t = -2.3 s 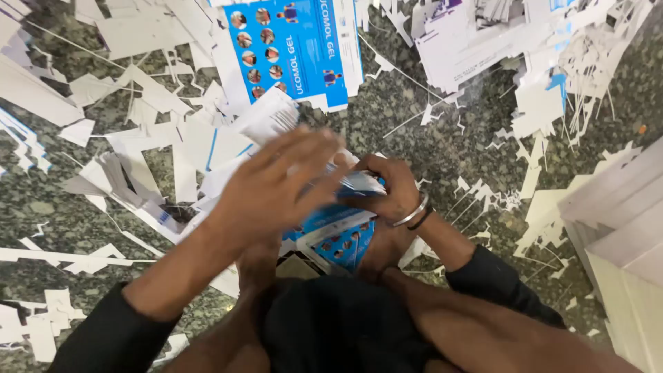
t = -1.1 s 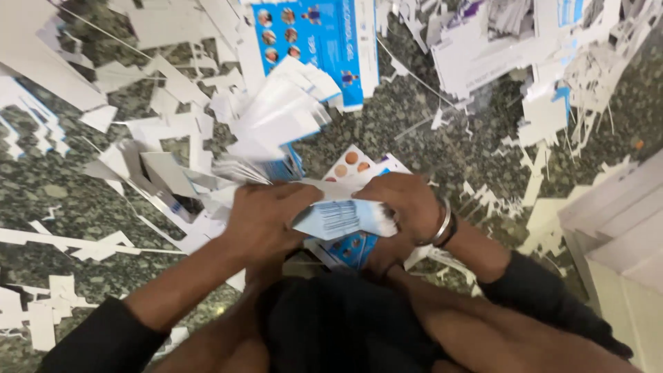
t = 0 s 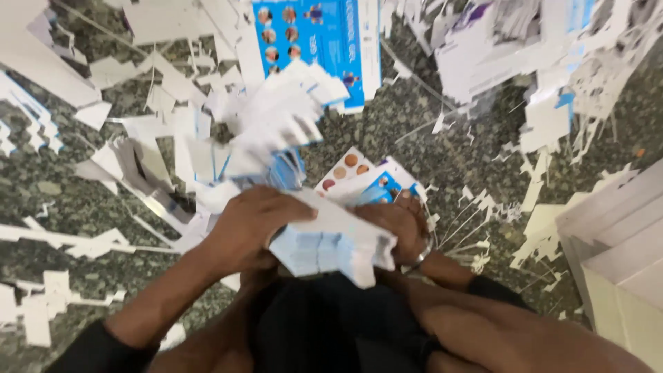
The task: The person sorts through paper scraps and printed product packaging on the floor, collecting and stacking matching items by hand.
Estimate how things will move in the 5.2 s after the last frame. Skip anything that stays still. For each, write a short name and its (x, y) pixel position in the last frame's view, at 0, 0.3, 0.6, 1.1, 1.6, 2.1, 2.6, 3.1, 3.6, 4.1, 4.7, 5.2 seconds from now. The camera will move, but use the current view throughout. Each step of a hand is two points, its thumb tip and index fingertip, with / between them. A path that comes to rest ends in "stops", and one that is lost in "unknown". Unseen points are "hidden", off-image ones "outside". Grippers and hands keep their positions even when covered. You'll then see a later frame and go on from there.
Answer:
stack of blue Ucomol Gel carton blanks: (329, 240) (319, 252) (317, 244) (337, 121) (414, 155) (432, 146) (431, 142) (432, 140) (431, 147) (422, 156) (492, 140) (512, 156)
stack of blue Ucomol Gel carton blanks: (311, 41) (311, 41) (311, 41) (311, 41) (311, 41) (311, 41) (336, 38) hidden hidden hidden hidden hidden
left hand: (281, 247)/(309, 211) (281, 247)/(298, 227) (281, 247)/(291, 214) (309, 105)/(284, 74) (364, 163)/(369, 102) (391, 136)/(417, 95) (312, 57)/(292, 4) unknown
right hand: (360, 242)/(351, 215) (350, 235)/(341, 211) (358, 216)/(350, 188) (385, 127)/(381, 89) (453, 161)/(460, 143) (458, 167)/(499, 133) (480, 151)/(505, 140) (474, 150)/(506, 137) (466, 157)/(491, 144) (470, 164)/(489, 153) (590, 155)/(573, 128) (537, 154)/(507, 128)

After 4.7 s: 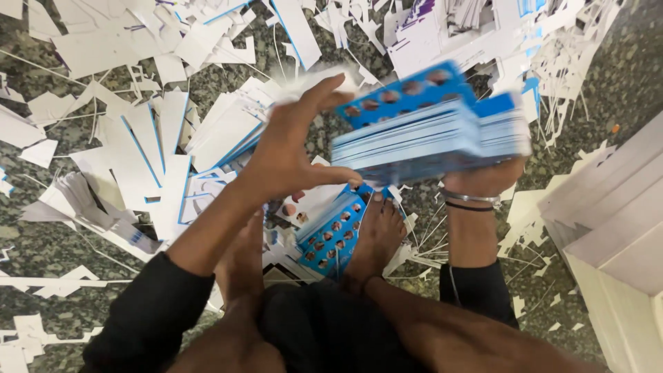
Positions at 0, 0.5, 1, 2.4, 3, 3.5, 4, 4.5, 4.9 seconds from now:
stack of blue Ucomol Gel carton blanks: (430, 130) (458, 142) (452, 145) (379, 154) (377, 153) (314, 158) outside outside hidden
left hand: (360, 184)/(353, 92) (374, 168)/(384, 130) (356, 132)/(361, 100) (341, 155)/(372, 121) (338, 158)/(346, 125) (310, 194)/(302, 152) (202, 235)/(201, 204) (208, 243)/(202, 208) (212, 214)/(211, 195)
right hand: (518, 130)/(499, 106) (479, 136)/(448, 115) (488, 137)/(458, 109) (420, 169)/(441, 147) (423, 145)/(425, 144) (305, 173)/(301, 121) (352, 148)/(350, 131) (325, 174)/(329, 148) (354, 191)/(352, 169)

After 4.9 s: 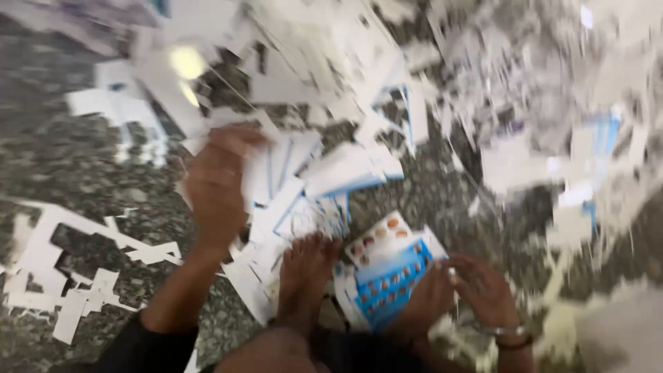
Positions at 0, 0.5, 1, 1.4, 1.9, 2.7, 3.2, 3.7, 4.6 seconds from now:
left hand: (328, 255)/(333, 239) (372, 316)/(382, 302) (386, 334)/(395, 320) (407, 348)/(414, 328) (412, 353)/(445, 314) outside/(449, 370) (424, 358)/(427, 315) (414, 352)/(410, 309) (415, 350)/(412, 311)
right hand: (454, 283)/(456, 263) outside outside outside outside/(494, 369) outside (481, 363)/(487, 343) (478, 368)/(481, 362) outside

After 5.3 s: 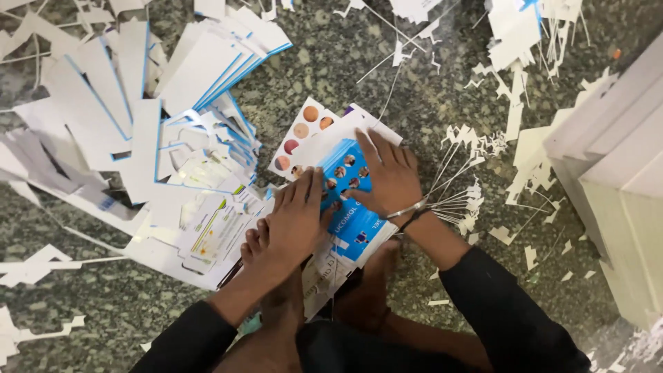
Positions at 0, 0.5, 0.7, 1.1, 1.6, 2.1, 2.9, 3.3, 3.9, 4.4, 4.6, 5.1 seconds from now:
stack of blue Ucomol Gel carton blanks: (354, 202) (354, 202) (355, 219) (365, 222) (448, 231) (572, 189) (616, 136) (621, 140) (450, 129) (410, 152) (422, 139) (430, 114)
bunch of thin white paper trim strips: (461, 181) (461, 181) (461, 181) (461, 181) (439, 197) (414, 215) (408, 87) hidden hidden hidden hidden hidden
left hand: (330, 209)/(316, 171) (295, 191)/(293, 179) (291, 191)/(288, 177) (293, 186)/(282, 196) (295, 183)/(283, 195) (327, 189)/(319, 171) (363, 101)/(375, 78) (365, 79)/(366, 52) (403, 159)/(402, 108) (384, 161)/(402, 108) (406, 173)/(412, 90) (436, 182)/(430, 73)
right hand: (348, 198)/(362, 136) (341, 213)/(312, 169) (340, 223)/(320, 174) (339, 228)/(336, 194) (450, 233)/(461, 227) (608, 193)/(625, 196) outside outside (463, 168)/(498, 129) (384, 158)/(427, 120) (392, 150)/(417, 124) (407, 161)/(426, 130)

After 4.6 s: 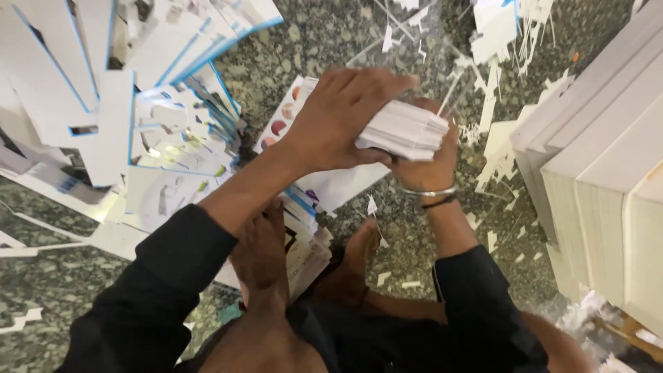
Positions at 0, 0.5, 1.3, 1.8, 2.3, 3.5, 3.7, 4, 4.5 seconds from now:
stack of blue Ucomol Gel carton blanks: (402, 133) (409, 108) (390, 116) (406, 118) (391, 110) (397, 114) (400, 111) (406, 106) (401, 105)
left hand: (393, 163)/(406, 79) (421, 172)/(423, 63) (462, 144)/(449, 67) (391, 142)/(397, 68) (416, 162)/(422, 113) (425, 128)/(423, 122) (353, 25)/(366, 51) (453, 70)/(448, 16) (436, 154)/(431, 119)
right hand: (375, 141)/(400, 116) (389, 153)/(409, 123) (453, 116)/(432, 102) (389, 146)/(429, 115) (405, 131)/(421, 120) (407, 130)/(432, 114) (396, 132)/(427, 114) (395, 130)/(427, 114) (412, 138)/(423, 128)

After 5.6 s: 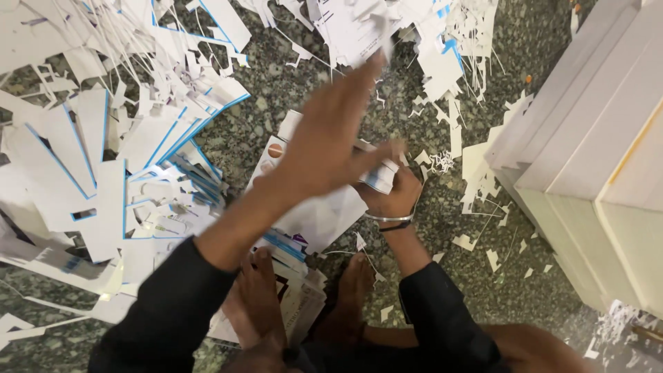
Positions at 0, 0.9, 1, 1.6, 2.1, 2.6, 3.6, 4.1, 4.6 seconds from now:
stack of blue Ucomol Gel carton blanks: (363, 166) (344, 150) (346, 154) (346, 158) (323, 154) (266, 176) hidden hidden hidden
white and purple carton blanks with round photos: (316, 207) (316, 207) (316, 207) (316, 207) (316, 207) (294, 204) (257, 197) (283, 203) (285, 169)
left hand: (396, 139)/(369, 63) (277, 48)/(281, 40) (327, 69)/(286, 18) (339, 175)/(335, 130) (269, 187)/(242, 152) (213, 210)/(216, 187) (208, 286)/(203, 267) (180, 276)/(173, 265) (214, 199)/(179, 164)
right hand: (351, 173)/(371, 152) (346, 166)/(373, 150) (346, 166)/(374, 150) (347, 170)/(363, 156) (325, 167)/(334, 130) (350, 151)/(332, 148) (263, 192)/(280, 142) (291, 185)/(313, 156) (324, 151)/(328, 139)

